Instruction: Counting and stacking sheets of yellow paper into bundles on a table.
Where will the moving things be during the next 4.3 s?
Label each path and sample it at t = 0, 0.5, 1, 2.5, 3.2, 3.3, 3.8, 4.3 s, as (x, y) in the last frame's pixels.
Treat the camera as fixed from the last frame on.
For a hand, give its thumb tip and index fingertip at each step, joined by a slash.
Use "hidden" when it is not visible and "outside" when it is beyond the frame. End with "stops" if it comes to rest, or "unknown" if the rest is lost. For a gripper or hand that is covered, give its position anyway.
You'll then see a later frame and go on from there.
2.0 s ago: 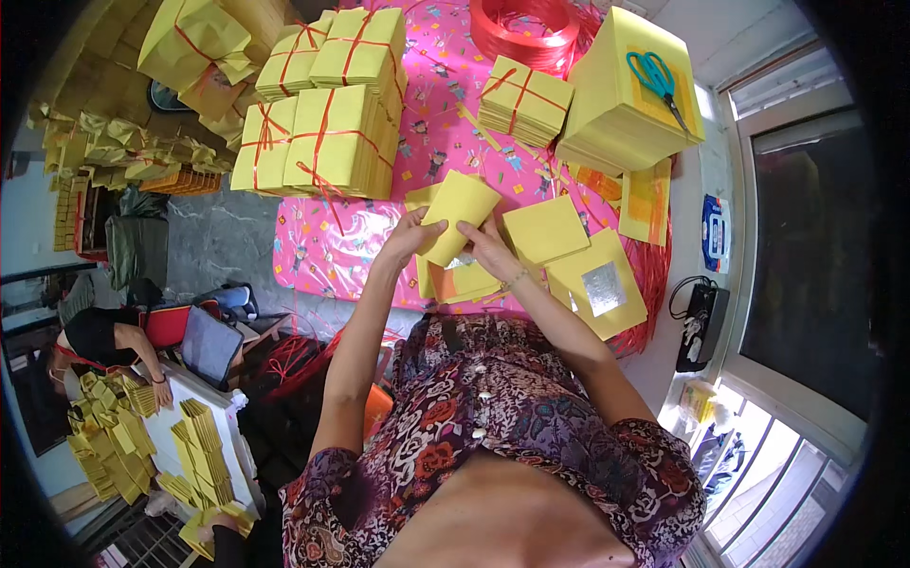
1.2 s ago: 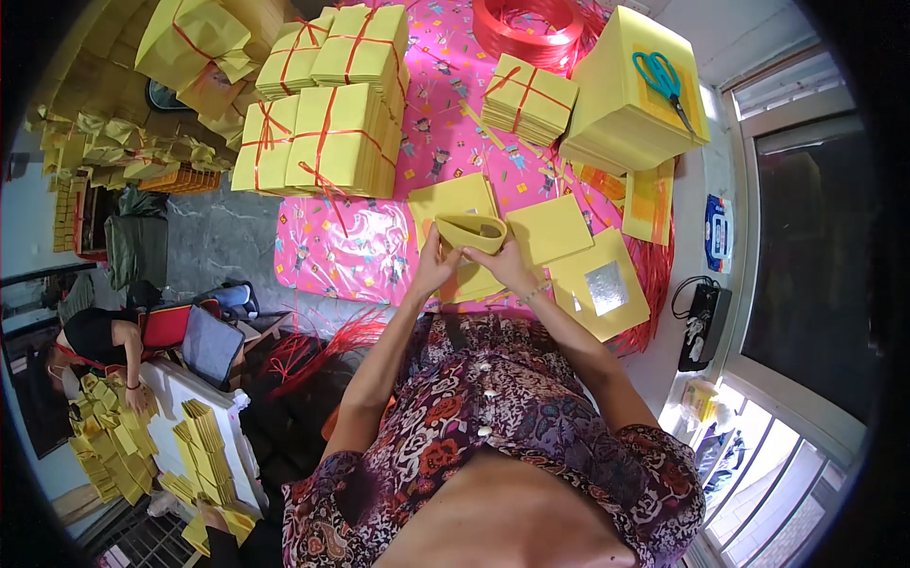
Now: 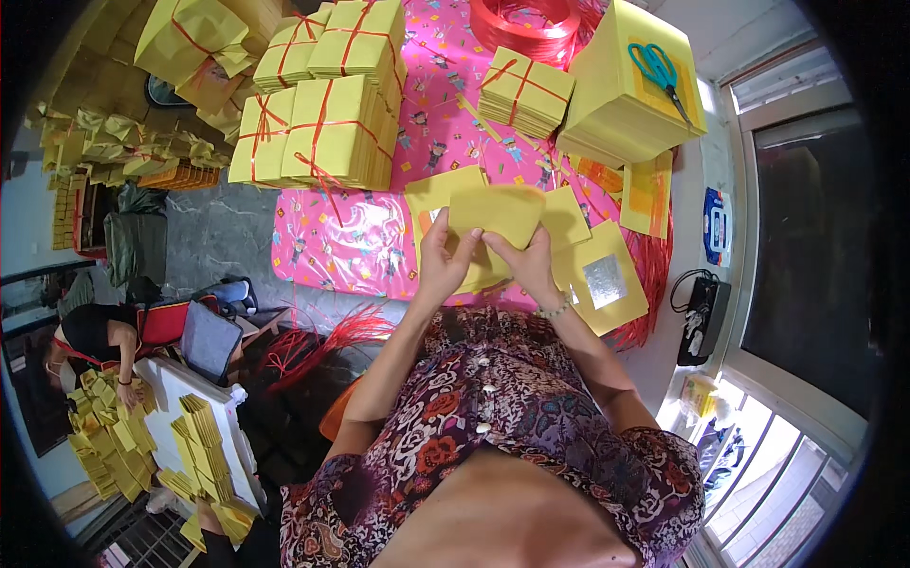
bunch of yellow paper sheets: (493, 217) (482, 246) (481, 234) (492, 233) (487, 237) (489, 238) (478, 232) (488, 247)
left hand: (480, 234)/(474, 216) (467, 250)/(468, 244) (467, 235)/(467, 218) (475, 228)/(469, 197) (470, 226)/(468, 198) (470, 226)/(467, 199) (463, 221)/(459, 198) (469, 236)/(468, 210)
right hand: (488, 237)/(495, 213) (476, 256)/(481, 242) (478, 250)/(482, 231) (513, 215)/(507, 199) (509, 225)/(506, 231) (512, 225)/(504, 227) (498, 260)/(491, 261) (520, 247)/(513, 243)

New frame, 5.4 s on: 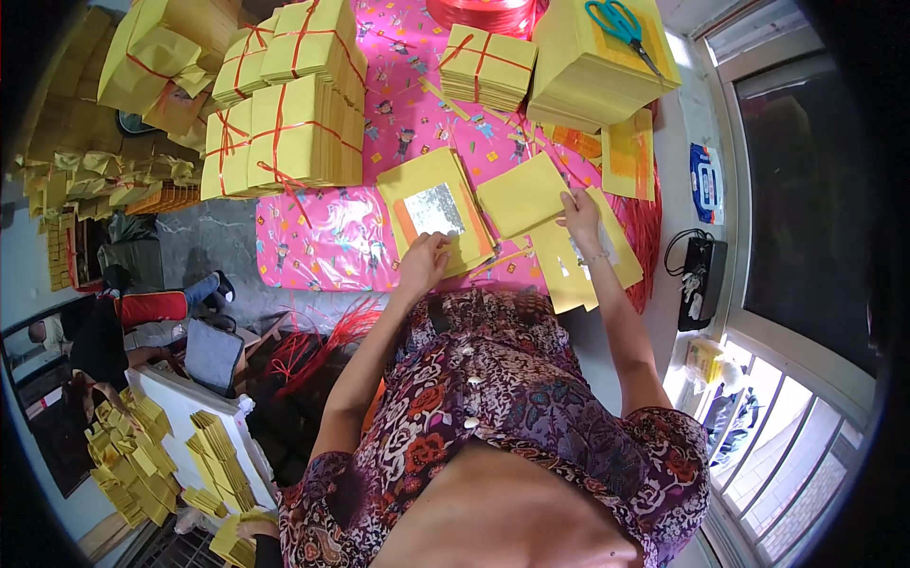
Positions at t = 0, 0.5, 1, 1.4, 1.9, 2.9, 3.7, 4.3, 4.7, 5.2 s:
bunch of yellow paper sheets: (432, 212) (432, 212) (431, 212) (433, 213) (434, 214) (428, 190) (437, 197) (447, 221) stops
left hand: (447, 256)/(445, 242) (458, 268)/(454, 242) (449, 258)/(446, 249) (447, 253)/(446, 252) (447, 250)/(446, 252) (413, 197)/(415, 187) (425, 217)/(404, 184) (434, 232)/(430, 214) (433, 234)/(434, 226) (432, 233)/(432, 223)
right hand: (562, 194)/(561, 196) (557, 199)/(563, 190) (475, 248)/(473, 240) (469, 233)/(474, 232) (470, 231)/(477, 232) (446, 211)/(464, 192) (435, 223)/(445, 187) (445, 234)/(451, 209) (445, 237)/(450, 221) (444, 232)/(450, 218)

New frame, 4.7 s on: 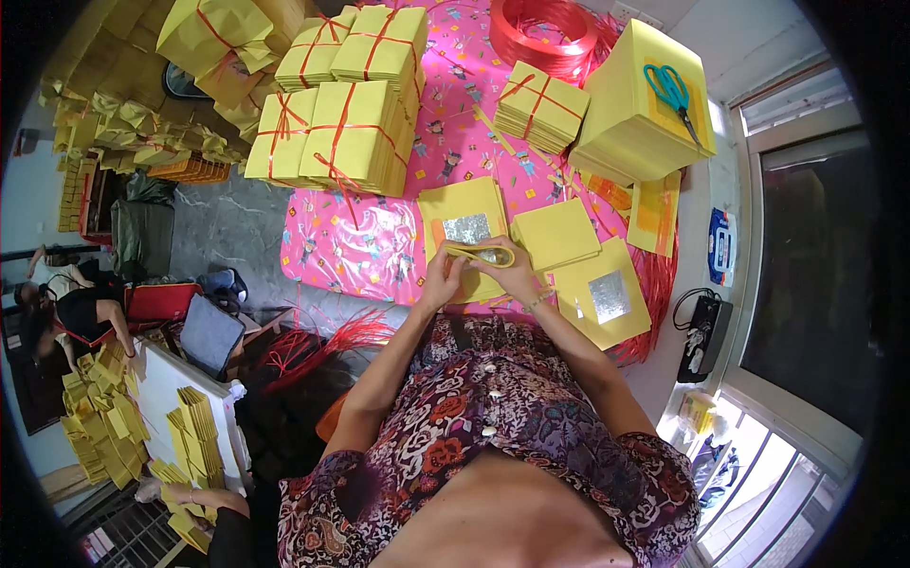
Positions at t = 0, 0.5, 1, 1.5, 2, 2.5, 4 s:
bunch of yellow paper sheets: (479, 254) (481, 249) (487, 232) (489, 233) (492, 244) (485, 248) (484, 239)
left hand: (463, 257)/(465, 250) (462, 257)/(463, 247) (471, 232)/(476, 214) (473, 236)/(471, 209) (472, 249)/(467, 213) (464, 248)/(463, 215) (462, 240)/(461, 207)
right hand: (475, 262)/(482, 248) (475, 257)/(482, 245) (494, 225)/(487, 224) (498, 226)/(490, 222) (517, 208)/(506, 205) (511, 228)/(503, 228) (506, 278)/(503, 284)

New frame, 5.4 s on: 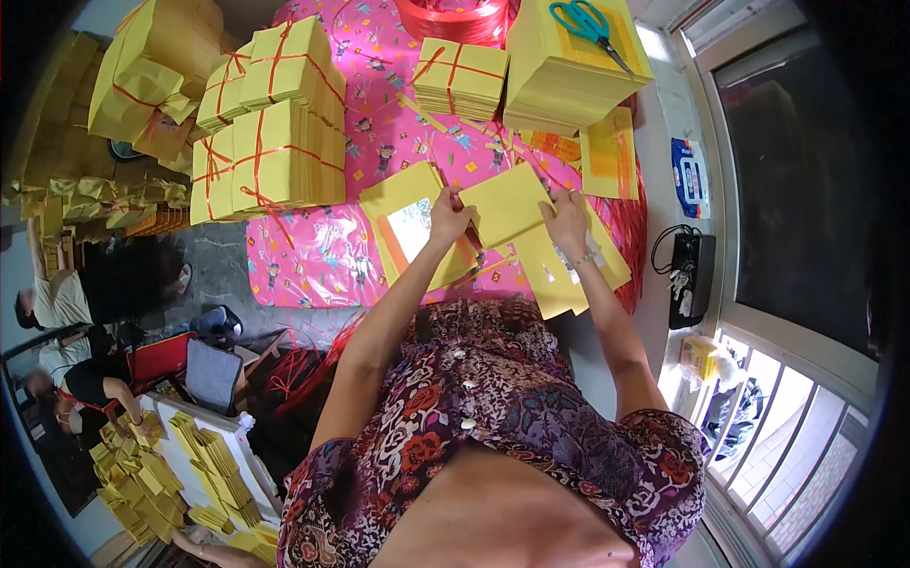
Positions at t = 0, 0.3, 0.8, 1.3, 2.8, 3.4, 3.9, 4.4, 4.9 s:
left hand: (473, 209)/(462, 193) (473, 212)/(461, 194) (434, 276)/(426, 252) (435, 284)/(429, 258) (420, 254)/(421, 256) (426, 259)/(428, 260) (409, 249)/(403, 235) (436, 282)/(431, 260) (425, 264)/(422, 258)
right hand: (547, 204)/(557, 198) (512, 227)/(519, 208) (507, 221)/(513, 206) (466, 263)/(454, 250) (446, 235)/(452, 237) (443, 235)/(448, 234) (466, 266)/(447, 247) (465, 258)/(469, 251) (453, 244)/(449, 228)

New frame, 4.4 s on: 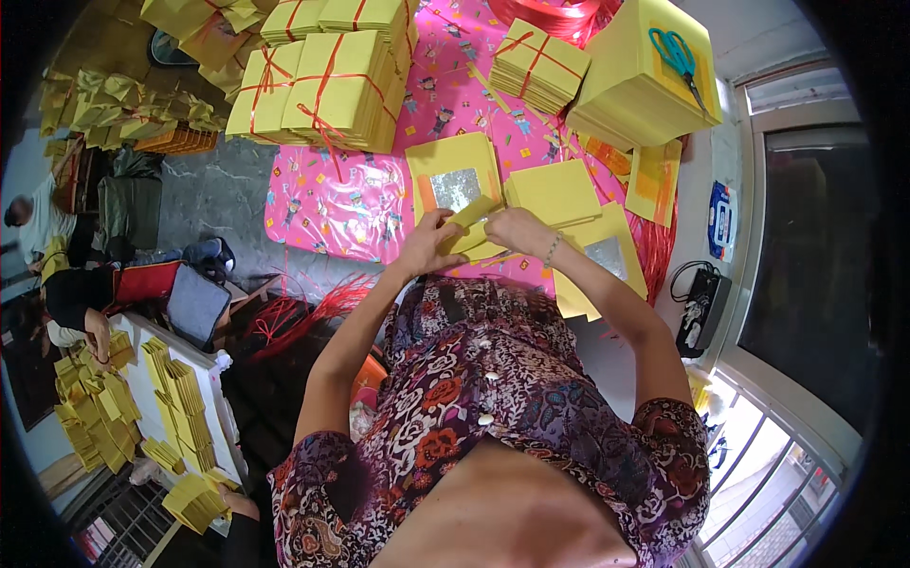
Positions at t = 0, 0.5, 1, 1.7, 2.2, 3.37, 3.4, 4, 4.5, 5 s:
bunch of yellow paper sheets: (459, 199) (459, 198) (458, 198) (459, 197) (458, 198) (459, 197) (459, 197) (461, 201) (460, 191) (452, 152)
left hand: (463, 256)/(463, 234) (455, 237)/(452, 230) (451, 238)/(446, 234) (452, 239)/(446, 236) (452, 240)/(446, 236) (451, 239)/(446, 236) (451, 239)/(446, 236) (461, 256)/(461, 230) (443, 230)/(452, 200) (431, 173)/(418, 141)
right hand: (495, 240)/(501, 234) (493, 222)/(493, 206) (481, 222)/(494, 225) (489, 208)/(489, 218) (488, 218)/(497, 215) (500, 222)/(502, 218) (500, 222)/(502, 219) (496, 214)/(498, 210) (490, 195)/(492, 184) (492, 148)/(489, 138)

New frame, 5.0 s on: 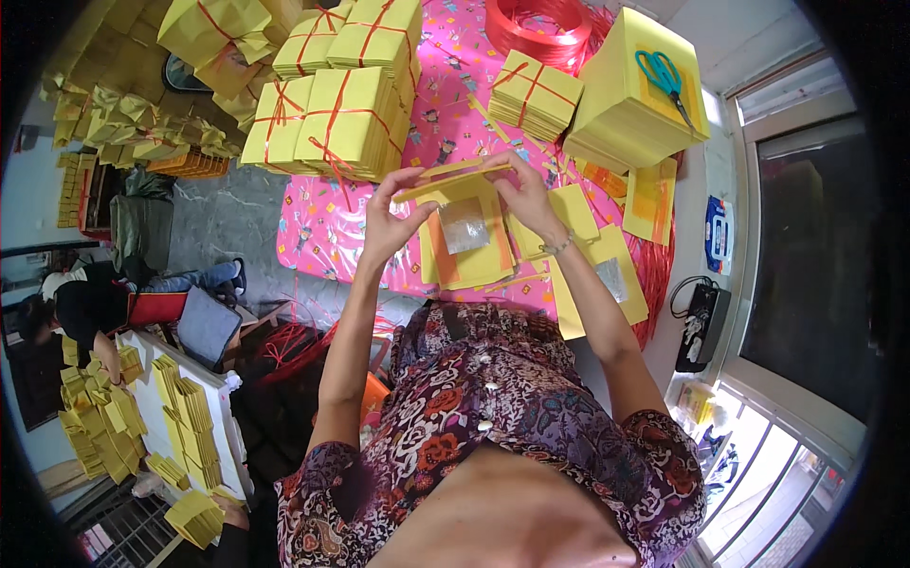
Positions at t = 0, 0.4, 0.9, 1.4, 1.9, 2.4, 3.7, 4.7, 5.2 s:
bunch of yellow paper sheets: (452, 182) (455, 189) (458, 193) (455, 195) (455, 199) (437, 213) (486, 227) (476, 246) (478, 238)
left hand: (433, 202)/(421, 173) (428, 191)/(423, 183) (438, 198)/(425, 180) (434, 201)/(417, 182) (431, 196)/(413, 171) (435, 217)/(438, 194) (470, 235)/(464, 217) (462, 247)/(464, 240) (463, 248)/(466, 236)
right hand: (490, 177)/(487, 168) (488, 185)/(488, 172) (484, 196)/(494, 173) (484, 201)/(495, 177) (486, 196)/(489, 175) (472, 200)/(483, 168) (486, 241)/(488, 218) (478, 255)/(477, 238) (479, 253)/(479, 233)

